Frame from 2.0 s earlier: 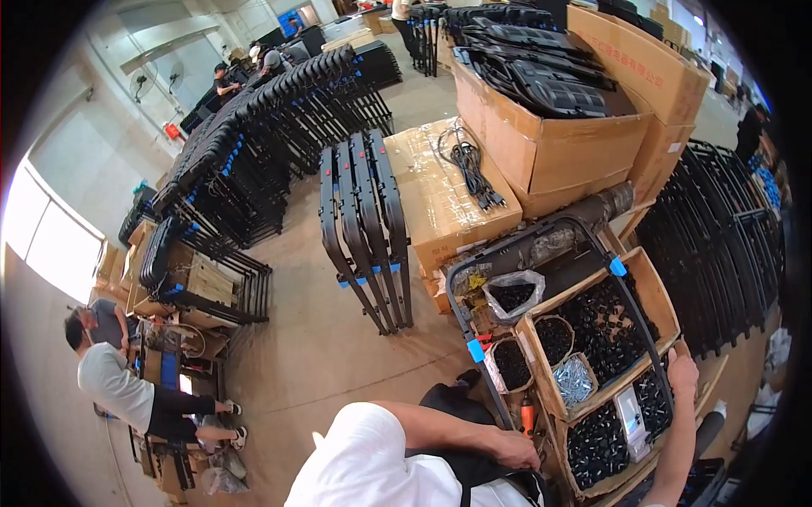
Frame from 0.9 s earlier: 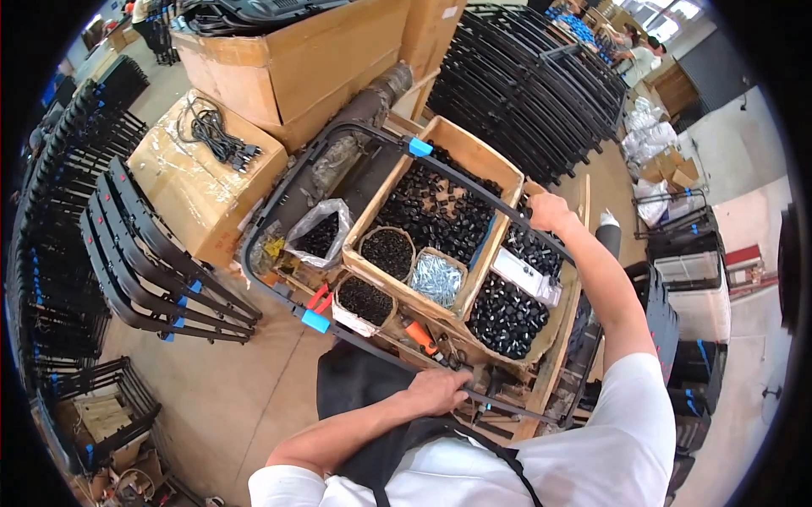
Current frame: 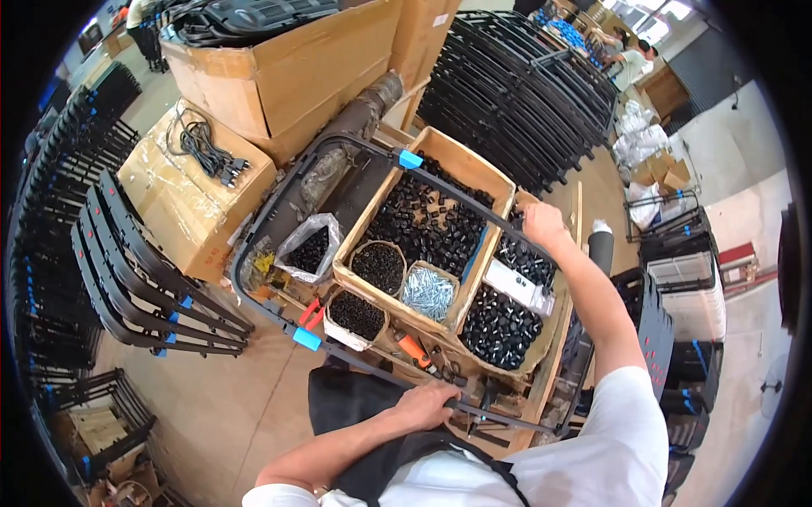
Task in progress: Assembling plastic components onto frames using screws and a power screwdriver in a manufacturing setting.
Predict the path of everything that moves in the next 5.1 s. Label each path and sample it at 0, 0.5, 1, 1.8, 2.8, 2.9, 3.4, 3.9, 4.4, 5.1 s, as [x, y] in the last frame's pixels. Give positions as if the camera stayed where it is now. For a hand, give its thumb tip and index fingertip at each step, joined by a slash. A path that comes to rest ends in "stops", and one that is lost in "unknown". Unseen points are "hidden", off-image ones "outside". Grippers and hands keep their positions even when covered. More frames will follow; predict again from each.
black power cord: [204, 150] [204, 150] [204, 150] [217, 154] [219, 224] [277, 264] [321, 306] [316, 306] [309, 302] [304, 300]
left hand: [448, 410]/[455, 393] [464, 395]/[458, 398] [460, 399]/[450, 381] [209, 146]/[202, 160] [219, 221]/[232, 221] [280, 288]/[280, 280] [309, 330]/[308, 321] [304, 327]/[307, 324] [301, 315]/[307, 324] [298, 314]/[307, 323]
right hand: [529, 229]/[529, 225] [526, 222]/[527, 221] [510, 219]/[520, 212] [461, 389]/[481, 401] [473, 423]/[481, 420] [466, 403]/[474, 402] [469, 413]/[473, 416] [445, 400]/[461, 397] [443, 394]/[470, 407] [456, 384]/[458, 412]

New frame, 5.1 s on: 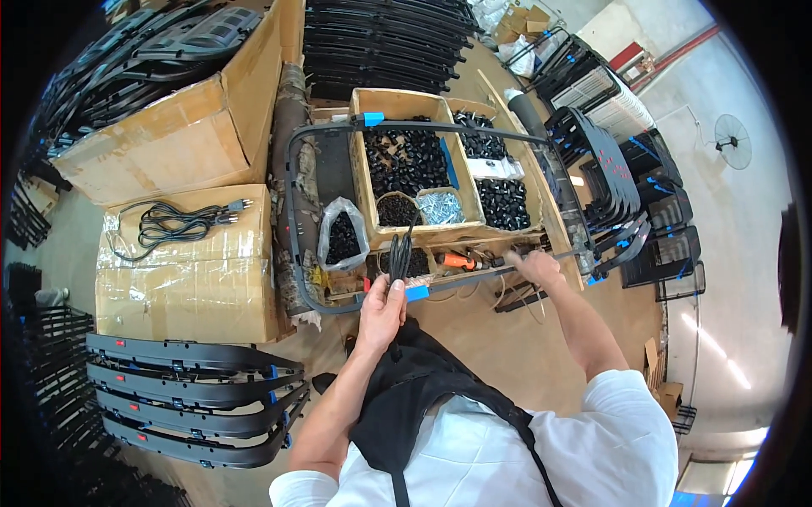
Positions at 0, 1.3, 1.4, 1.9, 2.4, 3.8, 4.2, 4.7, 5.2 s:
black power cord: [398, 266] [440, 284] [445, 285] [497, 319] [459, 362] [368, 346] [371, 339] [353, 333] [354, 338]
left hand: [399, 281]/[407, 285] [438, 297]/[443, 317] [446, 305]/[448, 326] [396, 356]/[383, 336] [424, 362]/[445, 363] [348, 319]/[355, 325] [349, 316]/[357, 319] [329, 357]/[326, 353] [361, 370]/[369, 377]
right hand: [513, 260]/[527, 279] [473, 155]/[469, 152] [483, 145]/[481, 142] [507, 266]/[495, 288] [487, 367]/[476, 373] [378, 355]/[377, 365] [381, 350]/[378, 359] [361, 338]/[354, 349] [351, 286]/[367, 288]

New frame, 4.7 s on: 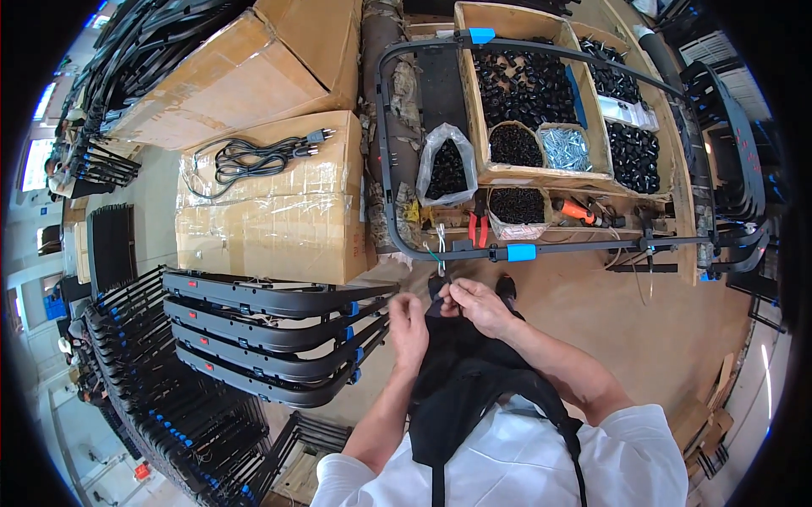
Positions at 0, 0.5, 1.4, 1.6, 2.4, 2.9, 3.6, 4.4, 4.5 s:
black power cord: [445, 279] [446, 284] [436, 238] [433, 238] [443, 235] [444, 235] [446, 253] [423, 263] [426, 264]
small black cord clip: hidden hidden hidden hidden hidden [472, 193] [449, 267] [422, 269] [426, 270]
left hand: [414, 302]/[414, 295] [447, 319]/[454, 326] [445, 268]/[454, 268] [443, 270]/[450, 271] [451, 263]/[458, 264] [449, 261]/[454, 263] [443, 260]/[447, 265] [428, 279]/[430, 270] [429, 279]/[431, 269]
right hand: [452, 286]/[443, 296] [448, 229]/[468, 232] [417, 196]/[427, 203] [414, 198]/[419, 204] [450, 178]/[453, 172] [477, 185]/[475, 183] [454, 256]/[447, 258] [438, 273]/[437, 268] [440, 274]/[438, 268]

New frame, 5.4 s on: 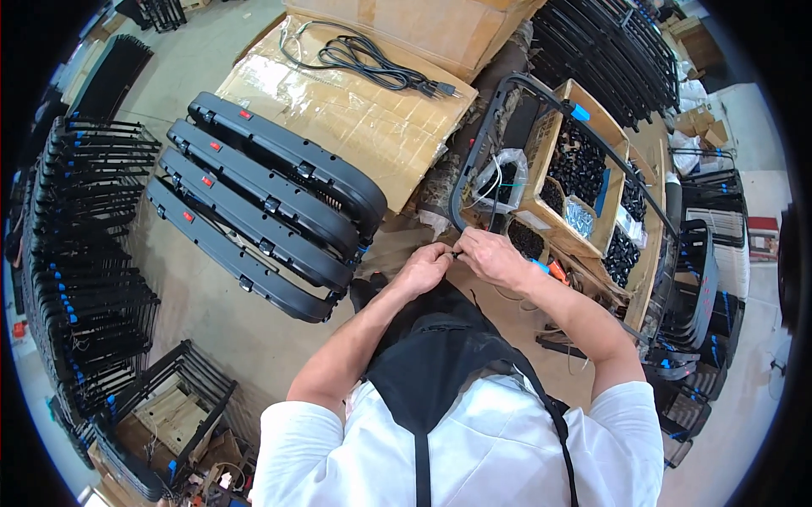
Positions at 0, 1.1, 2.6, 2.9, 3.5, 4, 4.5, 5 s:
black power cord: [454, 251] [461, 246] [480, 223] [478, 219] [476, 214] [467, 232] [471, 234] [505, 191]
small black cord clip: [453, 255] [455, 257] [474, 249] [474, 251] [463, 245] hidden hidden hidden
red-handled pliers: hidden [469, 283] [486, 294] [481, 290] [467, 282] [483, 285] [507, 291] [471, 244]
left hand: [452, 256]/[452, 260] [455, 259]/[457, 264] [485, 222]/[470, 214] [487, 217]/[471, 212] [487, 209]/[471, 205] [486, 210]/[469, 207] [487, 213]/[470, 213] [498, 187]/[492, 175]
right hand: [465, 259]/[463, 250] [454, 295]/[462, 286] [452, 298]/[476, 267] [448, 290]/[473, 267] [434, 291]/[473, 263] [456, 297]/[464, 279] [460, 310]/[455, 305] [452, 251]/[457, 245]

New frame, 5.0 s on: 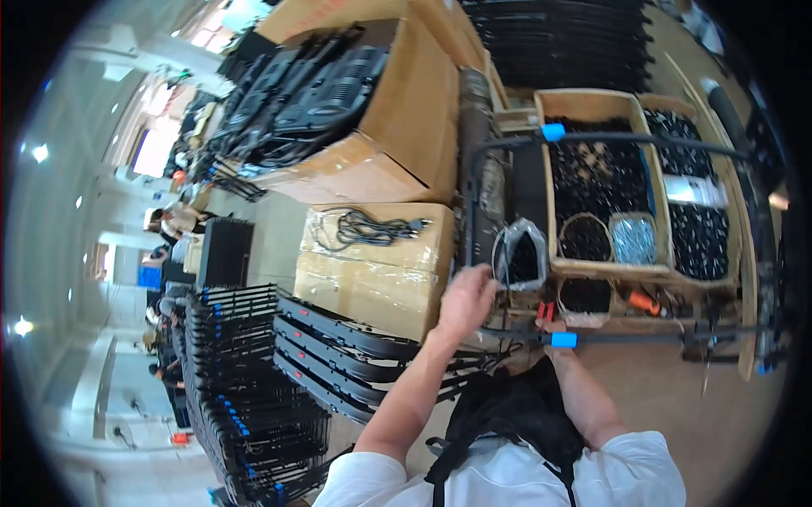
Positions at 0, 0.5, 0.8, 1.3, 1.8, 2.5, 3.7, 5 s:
black vented plastic cover: hidden [279, 87] [290, 88] [275, 95] [279, 55] [500, 227] [492, 223] [492, 223]
orange power screwdriver: [644, 302] [644, 302] [644, 302] [644, 302] [644, 302] [644, 302] [649, 302] [698, 340]
left hand: [499, 278]/[493, 267] [247, 134]/[266, 145] [254, 130]/[272, 134] [237, 134]/[249, 133] [222, 130]/[232, 120] [466, 259]/[457, 247] [576, 311]/[582, 312] [610, 274]/[612, 282]
right hand: [545, 318]/[551, 309] [577, 343]/[576, 345] [585, 359]/[584, 359] [542, 367]/[548, 357] [609, 153]/[625, 64] [514, 253]/[516, 255] [632, 300]/[626, 307] [666, 346]/[688, 315]

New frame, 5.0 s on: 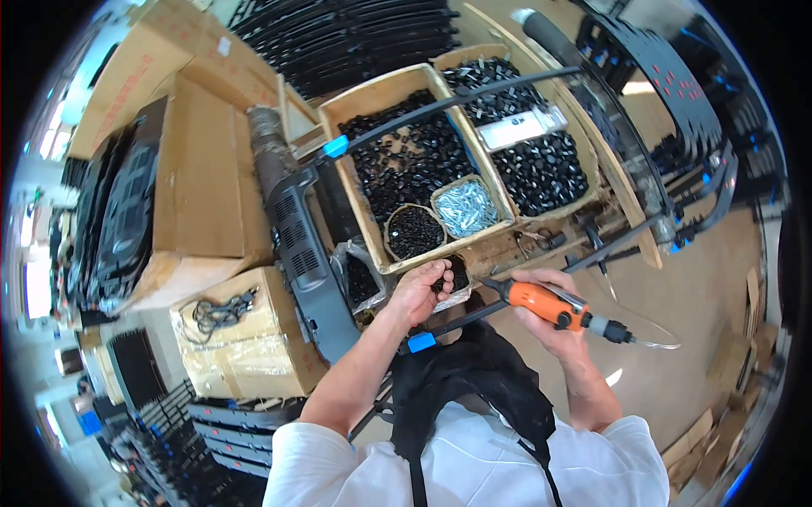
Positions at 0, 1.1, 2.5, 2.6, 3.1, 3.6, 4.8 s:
orange power screwdriver: [548, 304] [346, 271] [289, 260] [290, 264] [327, 279] [417, 355] [407, 367]
handful of small black screws: [440, 279] [338, 285] [351, 290] [353, 290] [351, 298] [401, 355] [406, 371]
left hand: [441, 262]/[448, 268] [324, 274]/[332, 277] [339, 282]/[348, 272] [341, 282]/[351, 273] [340, 293]/[346, 288] [382, 345]/[393, 342] [392, 361]/[408, 359]
right hand: [518, 316]/[532, 278] [331, 295]/[316, 258] [285, 287]/[272, 272] [286, 288]/[272, 274] [315, 307]/[296, 277] [418, 369]/[392, 343] [402, 376]/[387, 361]

